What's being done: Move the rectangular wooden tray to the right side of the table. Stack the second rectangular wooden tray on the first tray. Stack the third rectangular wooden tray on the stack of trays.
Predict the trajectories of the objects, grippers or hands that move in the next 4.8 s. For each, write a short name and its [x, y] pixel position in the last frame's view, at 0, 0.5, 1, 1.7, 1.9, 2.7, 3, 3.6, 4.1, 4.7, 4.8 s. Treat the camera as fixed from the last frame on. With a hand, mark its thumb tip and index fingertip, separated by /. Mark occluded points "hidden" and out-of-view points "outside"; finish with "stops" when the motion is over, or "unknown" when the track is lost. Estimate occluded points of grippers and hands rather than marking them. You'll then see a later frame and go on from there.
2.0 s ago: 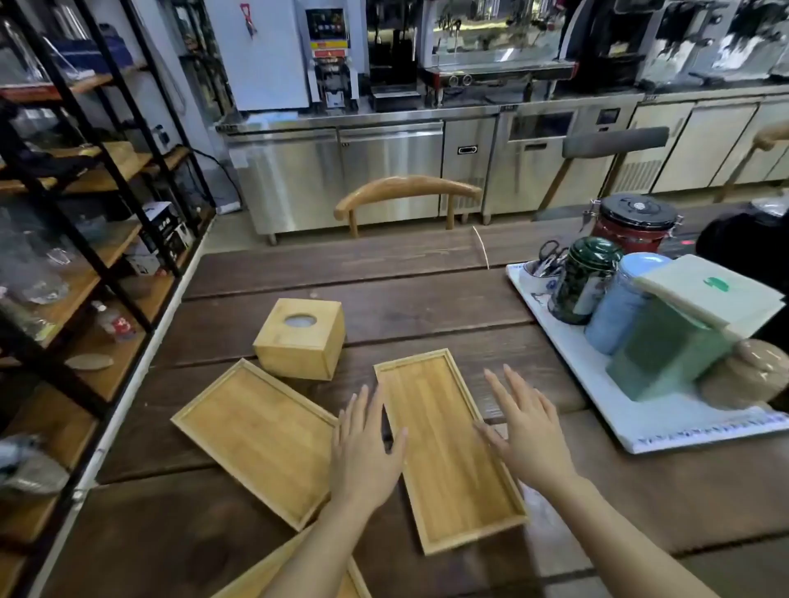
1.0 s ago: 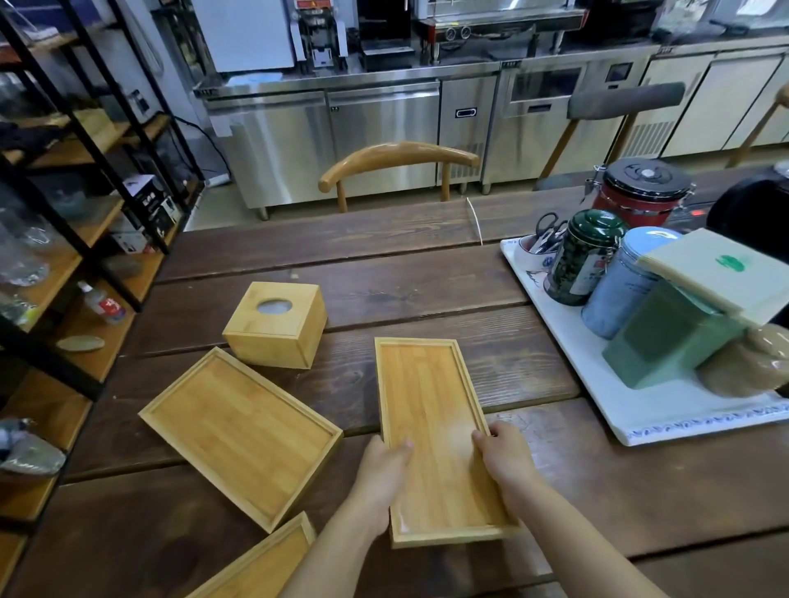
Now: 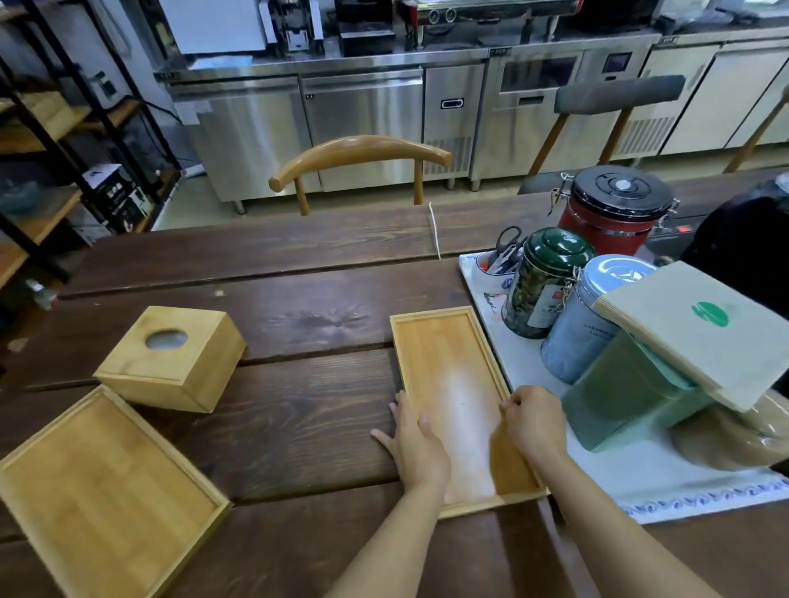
rectangular wooden tray: [462, 402] [462, 404] [447, 414] [447, 414] [447, 414] [447, 414] hidden hidden hidden hidden hidden
rectangular wooden tray: [108, 499] [108, 499] [108, 499] [97, 506] [67, 510] [439, 385] [466, 400] [463, 399] stops
left hand: [417, 416]/[397, 390] [421, 417]/[397, 385] [170, 470]/[136, 452] [14, 593]/[26, 578] outside [387, 442]/[370, 411] [427, 456]/[401, 422] [433, 452]/[407, 423] [235, 492]/[220, 470] outside outside
right hand: [506, 401]/[512, 415] [510, 396]/[517, 396] [315, 437]/[328, 419] [119, 514]/[168, 482] [106, 495]/[134, 492] [498, 418]/[503, 449] [524, 430]/[530, 450] [521, 429]/[528, 442] [400, 431]/[411, 420] outside/[160, 586] outside/[163, 582]

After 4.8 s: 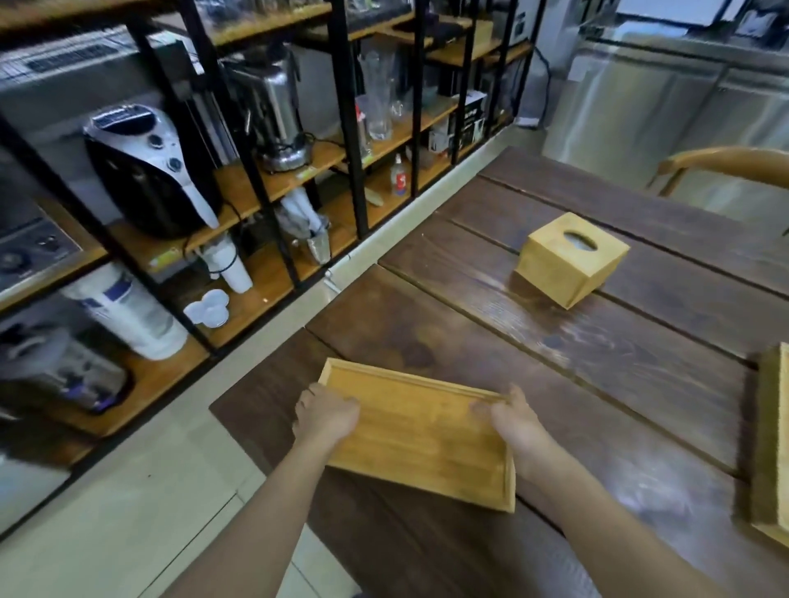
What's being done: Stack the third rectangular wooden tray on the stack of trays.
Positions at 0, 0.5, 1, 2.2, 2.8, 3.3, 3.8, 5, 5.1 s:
rectangular wooden tray: [419, 432] [474, 394] [765, 395] outside outside outside outside outside outside
left hand: [348, 394]/[309, 384] [410, 310]/[396, 300] [670, 315]/[683, 309] outside/[761, 401] outside/[762, 410] outside/[769, 403] outside/[765, 405] outside/[778, 405] outside/[780, 410]
right hand: [470, 398]/[507, 381] [558, 402]/[559, 402] outside outside outside outside outside outside outside

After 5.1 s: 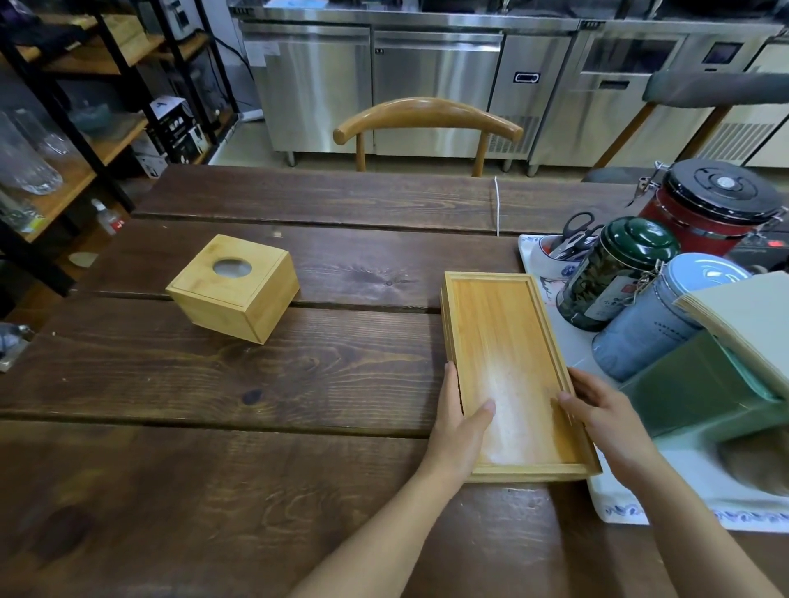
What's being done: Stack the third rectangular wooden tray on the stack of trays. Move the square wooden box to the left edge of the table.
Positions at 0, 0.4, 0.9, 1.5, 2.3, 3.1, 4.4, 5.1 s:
rectangular wooden tray: [513, 367] [512, 367] [510, 368] [512, 367] [512, 369] [499, 348] [499, 348] hidden
square wooden tissue box: [233, 285] [233, 285] [233, 285] [233, 285] [233, 285] [233, 285] outside outside
left hand: [495, 397]/[451, 356] [510, 475]/[450, 391] [498, 480]/[450, 396] [506, 473]/[446, 395] [507, 480]/[447, 394] [218, 277]/[194, 252] outside outside
right hand: [557, 392]/[556, 364] [571, 429]/[559, 396] [572, 430]/[562, 398] [572, 428]/[569, 394] [574, 427]/[562, 399] [302, 283]/[327, 263] outside/[44, 436] outside

